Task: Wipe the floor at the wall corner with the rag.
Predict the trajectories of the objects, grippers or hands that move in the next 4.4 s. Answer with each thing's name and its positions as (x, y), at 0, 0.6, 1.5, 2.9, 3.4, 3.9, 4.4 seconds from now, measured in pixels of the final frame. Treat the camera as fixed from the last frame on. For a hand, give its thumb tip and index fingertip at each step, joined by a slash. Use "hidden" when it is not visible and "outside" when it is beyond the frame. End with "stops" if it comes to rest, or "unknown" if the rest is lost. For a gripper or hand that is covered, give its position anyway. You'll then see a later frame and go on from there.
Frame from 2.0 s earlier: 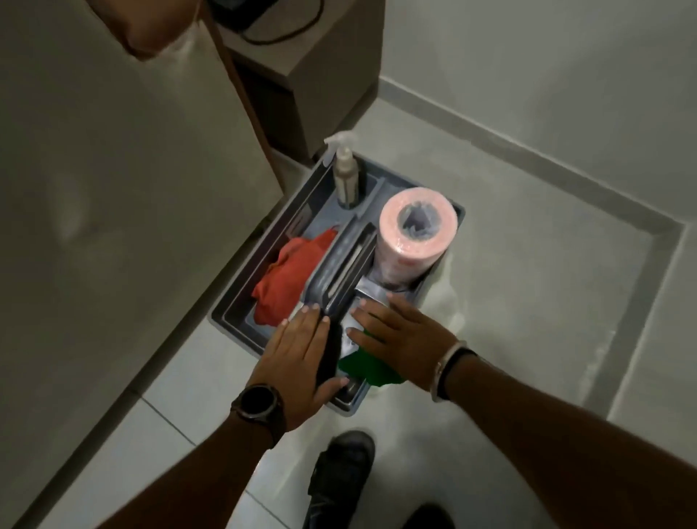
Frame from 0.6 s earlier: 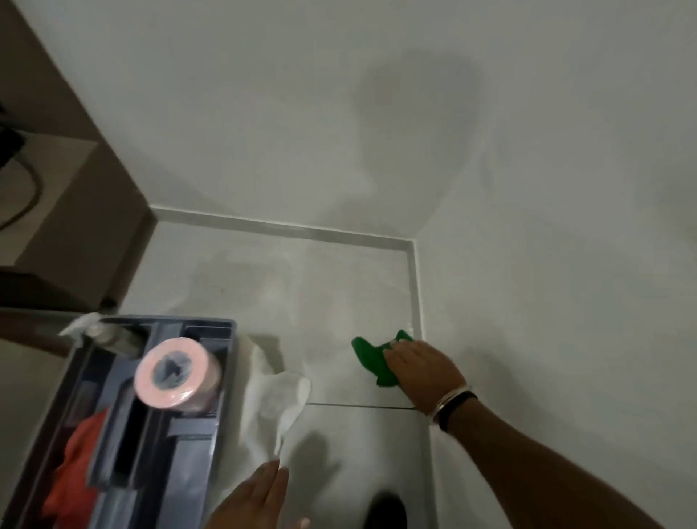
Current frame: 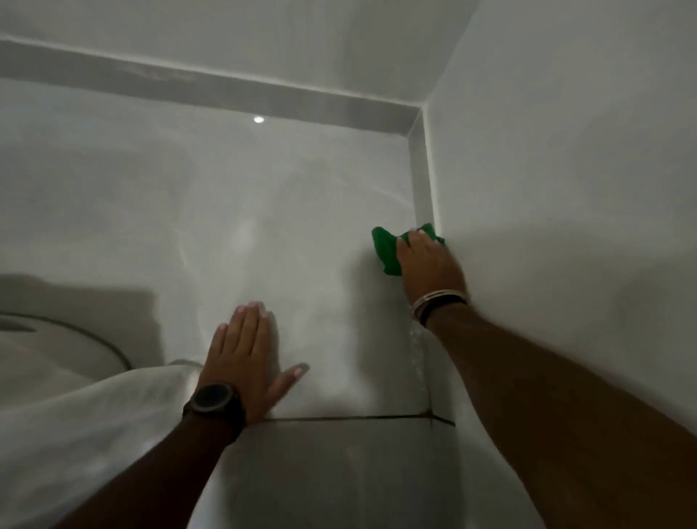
green rag: (399, 248) (393, 278) (389, 309) (394, 427) (392, 382) (376, 233) (390, 417)
right hand: (412, 265)/(406, 245) (393, 307)/(401, 279) (372, 333)/(400, 300) (375, 453)/(410, 405) (373, 405)/(406, 366) (372, 250)/(391, 228) (374, 441)/(406, 401)

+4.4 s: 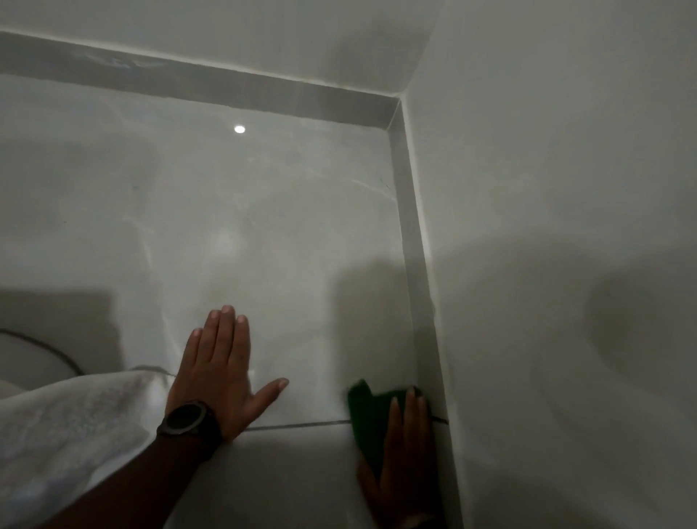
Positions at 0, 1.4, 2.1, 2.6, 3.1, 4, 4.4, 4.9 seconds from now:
green rag: (379, 420) (369, 387) (363, 292) (359, 282) (366, 447) (328, 366) (363, 447) (356, 239)
right hand: (361, 448)/(396, 401) (354, 420)/(380, 370) (350, 317)/(372, 282) (351, 307)/(367, 271) (345, 478)/(371, 422) (316, 398)/(332, 345) (345, 474)/(369, 423) (349, 258)/(369, 237)

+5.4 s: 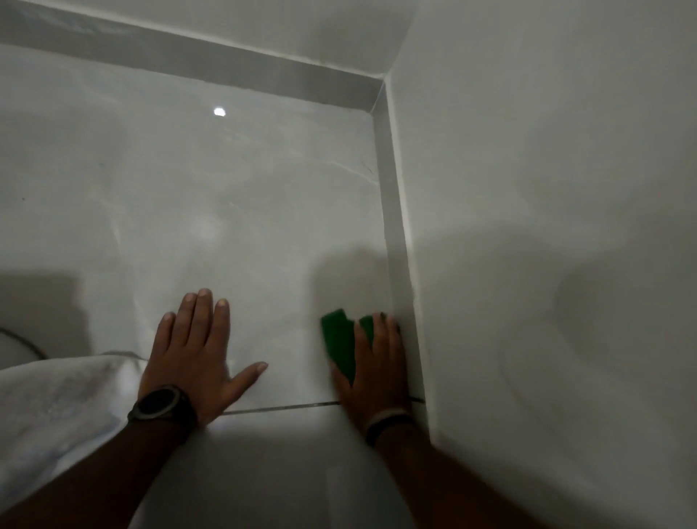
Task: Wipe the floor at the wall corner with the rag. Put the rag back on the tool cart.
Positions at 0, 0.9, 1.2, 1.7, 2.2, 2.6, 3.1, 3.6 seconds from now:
green rag: (346, 340) (327, 264) (343, 292) (349, 404) (366, 460) hidden hidden hidden
left hand: (260, 362)/(219, 306) (260, 363)/(221, 307) (261, 364)/(220, 307) (262, 362)/(220, 307) (241, 504)/(178, 387) unknown
right hand: (336, 366)/(361, 324) (322, 286)/(337, 255) (334, 315)/(353, 284) (341, 435)/(354, 392) (370, 504)/(368, 427) unknown

